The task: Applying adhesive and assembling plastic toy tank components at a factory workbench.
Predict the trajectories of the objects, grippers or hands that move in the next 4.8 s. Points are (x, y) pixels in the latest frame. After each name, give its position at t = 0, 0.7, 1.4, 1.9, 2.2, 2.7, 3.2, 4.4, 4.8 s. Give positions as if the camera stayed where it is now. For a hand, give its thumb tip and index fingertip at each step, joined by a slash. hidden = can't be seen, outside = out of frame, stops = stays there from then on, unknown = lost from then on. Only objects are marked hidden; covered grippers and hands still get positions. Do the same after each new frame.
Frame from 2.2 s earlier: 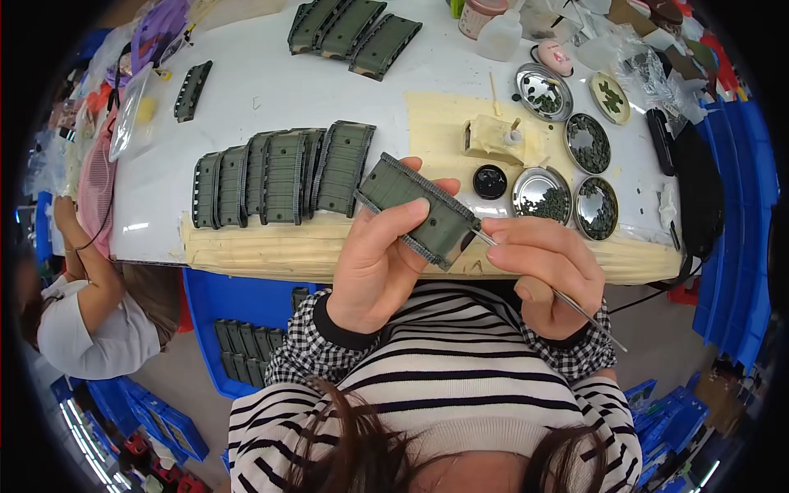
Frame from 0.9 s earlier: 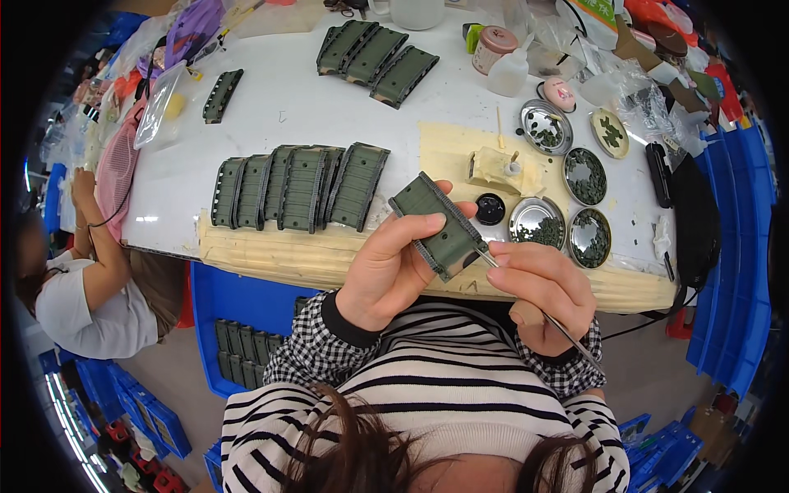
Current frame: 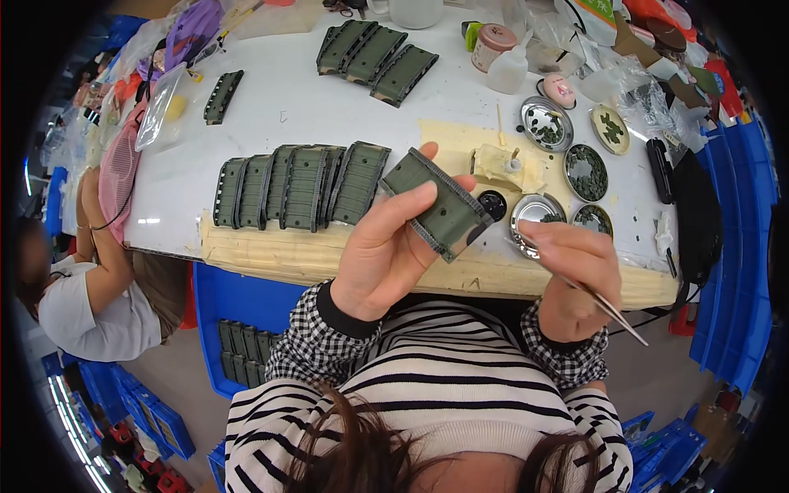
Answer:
green camouflage toy tank hull: (438, 205) (407, 150) (423, 209) (439, 225) (441, 225) (460, 240) (457, 236) (466, 250) (465, 248)
metal tweezers: (579, 290) (580, 296) (594, 237) (591, 225) (586, 225) (555, 304) (507, 321) (527, 305) (524, 304)
left hand: (419, 189)/(438, 154) (349, 138)/(422, 141) (426, 217)/(426, 170) (442, 226)/(438, 175) (433, 212)/(448, 215) (463, 227)/(472, 241) (465, 234)/(466, 247) (446, 218)/(466, 241) (446, 218)/(466, 238)
right hand: (566, 311)/(540, 246) (562, 303)/(539, 249) (568, 217)/(565, 218) (568, 209)/(566, 211) (560, 207)/(558, 209) (506, 291)/(510, 253) (482, 288)/(481, 267) (474, 311)/(478, 256) (473, 303)/(476, 254)

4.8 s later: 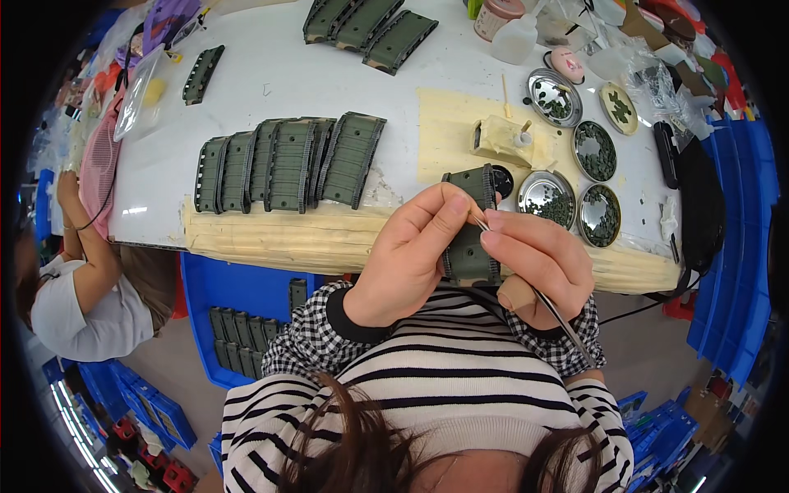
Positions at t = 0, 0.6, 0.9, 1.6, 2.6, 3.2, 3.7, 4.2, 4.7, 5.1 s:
green camouflage toy tank hull: (471, 228) (449, 203) (432, 188) (444, 177) (449, 177) (449, 177) (459, 185) (454, 201) (465, 215) (460, 221)
metal tweezers: (538, 292) (596, 237) (557, 208) (547, 280) (534, 282) (531, 288) (576, 236) (531, 239) stops
left hand: (450, 194)/(472, 217) (439, 198)/(461, 158) (417, 189)/(415, 127) (423, 174)/(426, 124) (424, 176)/(423, 129) (426, 176)/(424, 128) (425, 175)/(446, 128) (420, 177)/(458, 154) (421, 203)/(454, 204) (423, 199)/(446, 226)
right hand: (481, 289)/(486, 236) (562, 205)/(544, 196) (524, 188)/(518, 184) (512, 260)/(491, 238) (494, 260)/(483, 232) (484, 269)/(482, 236) (557, 225)/(544, 194) (487, 226)/(497, 218) (479, 226)/(508, 205) (477, 230)/(507, 217)

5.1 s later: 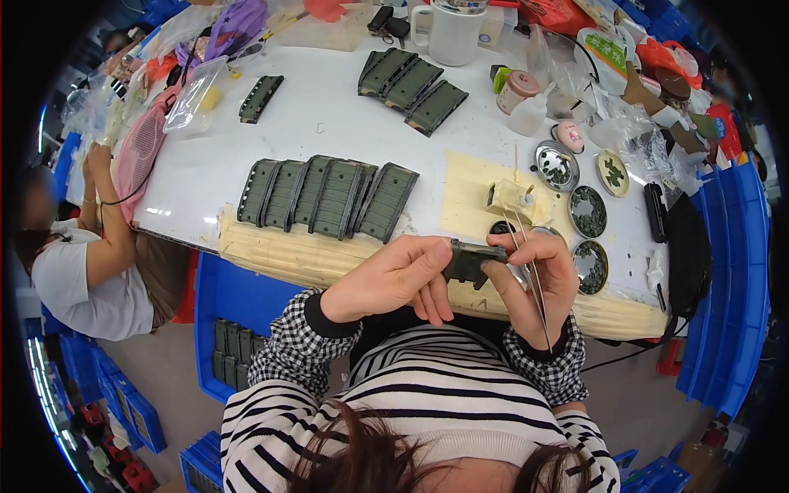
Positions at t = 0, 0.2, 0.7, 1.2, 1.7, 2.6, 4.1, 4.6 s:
green camouflage toy tank hull: (472, 261) (475, 261) (472, 256) (468, 256) (467, 256) (462, 257) (445, 272) (457, 264)
metal tweezers: (531, 279) (533, 282) (547, 290) (532, 338) (530, 336) (523, 329) (592, 206) (587, 285)
left hand: (445, 240)/(458, 267) (455, 252)/(469, 262) (454, 269)/(469, 242) (440, 263)/(467, 239) (436, 264)/(463, 240) (436, 263)/(454, 240) (438, 263)/(460, 244) (464, 278)/(477, 239)
right hand: (485, 269)/(510, 259) (486, 270)/(511, 260) (514, 296)/(534, 247) (499, 325)/(505, 296) (500, 312)/(500, 287) (492, 309)/(498, 279) (582, 211)/(588, 209) (541, 263)/(544, 245)

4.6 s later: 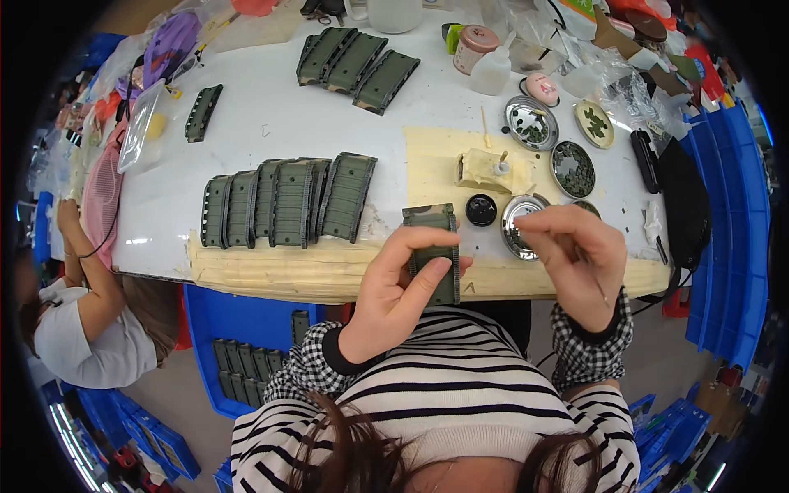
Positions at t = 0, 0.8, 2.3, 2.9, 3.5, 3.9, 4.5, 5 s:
green camouflage toy tank hull: (433, 254) (430, 260) (445, 268) (455, 275) (447, 266) (445, 266) (447, 270) (432, 264)
metal tweezers: (582, 259) (515, 311) (500, 318) (575, 236) (500, 325) (512, 317) (477, 326) (552, 214)
left hand: (443, 268)/(451, 223) (446, 260)/(452, 267) (443, 280)/(429, 205) (460, 287)/(452, 212) (448, 265)/(454, 272) (452, 275)/(424, 205) (446, 285)/(442, 213) (435, 247)/(439, 208)
right hand: (527, 239)/(527, 220) (466, 269)/(462, 245) (488, 270)/(487, 241) (585, 223)/(586, 216) (466, 270)/(475, 255) (482, 256)/(484, 240) (477, 276)/(463, 246) (524, 182)/(529, 161)

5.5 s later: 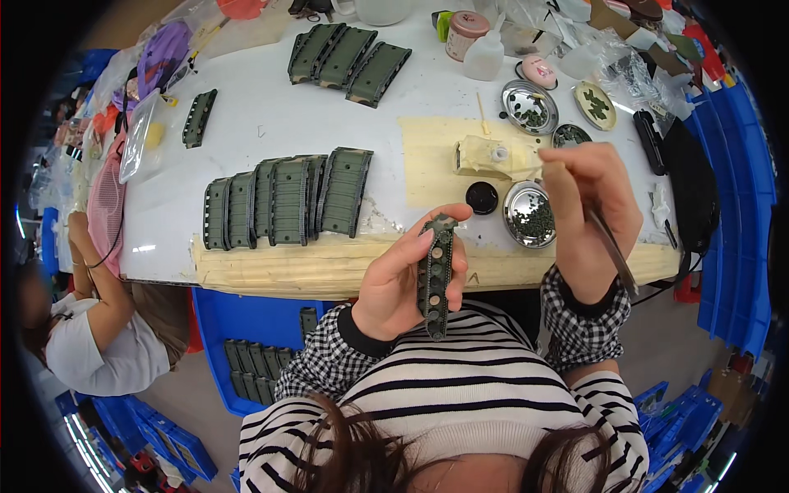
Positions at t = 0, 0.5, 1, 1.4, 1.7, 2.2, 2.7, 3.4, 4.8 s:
green camouflage toy tank hull: (436, 274) (441, 280) (444, 260) (433, 254) (436, 259) (434, 259) (424, 254) (428, 266) (427, 267)
metal tweezers: (607, 240) (583, 244) (572, 188) (592, 268) (571, 260) (585, 244) (567, 236) (546, 266) (541, 267)
needle glue applicator with wooden handle: (533, 168) (496, 210) (520, 146) (513, 206) (487, 221) (503, 205) (511, 148) stops
left hand: (421, 228)/(462, 207) (427, 232)/(469, 216) (413, 222)/(442, 188) (456, 267)/(457, 207) (459, 272)/(463, 215) (453, 269)/(459, 210) (398, 227)/(440, 197) (418, 234)/(453, 213) (422, 241)/(449, 211)
right hand: (539, 169)/(545, 157) (514, 204)/(499, 195) (533, 149)/(537, 142) (514, 206)/(513, 192) (494, 214)/(489, 202) (514, 193)/(504, 186) (532, 177)/(532, 152) (484, 265)/(494, 238) (487, 261)/(498, 241)

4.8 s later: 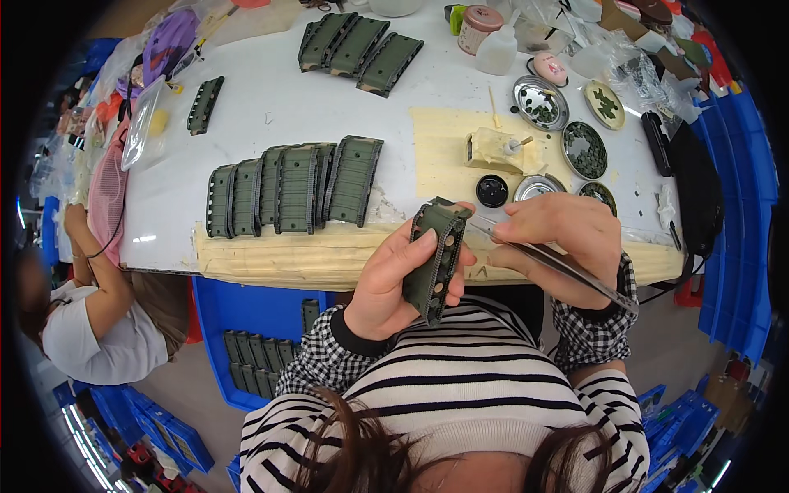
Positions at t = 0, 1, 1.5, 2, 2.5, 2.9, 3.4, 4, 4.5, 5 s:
green camouflage toy tank hull: (435, 259) (189, 209) (199, 206) stops
green camouflage toy tank hull: (205, 106) (205, 106) (204, 96) (325, 180) (448, 230) (470, 241) (471, 248) (471, 249) (472, 250) (418, 228)
metal tweezers: (552, 261) (594, 249) (625, 245) (591, 217) (594, 237) (562, 246) (532, 305) (535, 303) (538, 301) (558, 208)
left hand: (433, 231)/(459, 203) (195, 195)/(177, 194) (208, 104)/(183, 88) (268, 188)/(299, 171) (449, 223)/(463, 227) (468, 220)/(477, 244) (458, 211)/(475, 238) (456, 211)/(473, 240) (456, 214)/(477, 231) (437, 237)/(438, 180)
right hand: (497, 254)/(510, 233) (543, 239)/(558, 221) (589, 227)/(594, 203) (560, 203)/(562, 197) (554, 230)/(549, 218) (506, 255)/(503, 236) (491, 297)/(485, 261) (485, 304)/(484, 259) (484, 303)/(486, 257) (527, 193)/(518, 190)

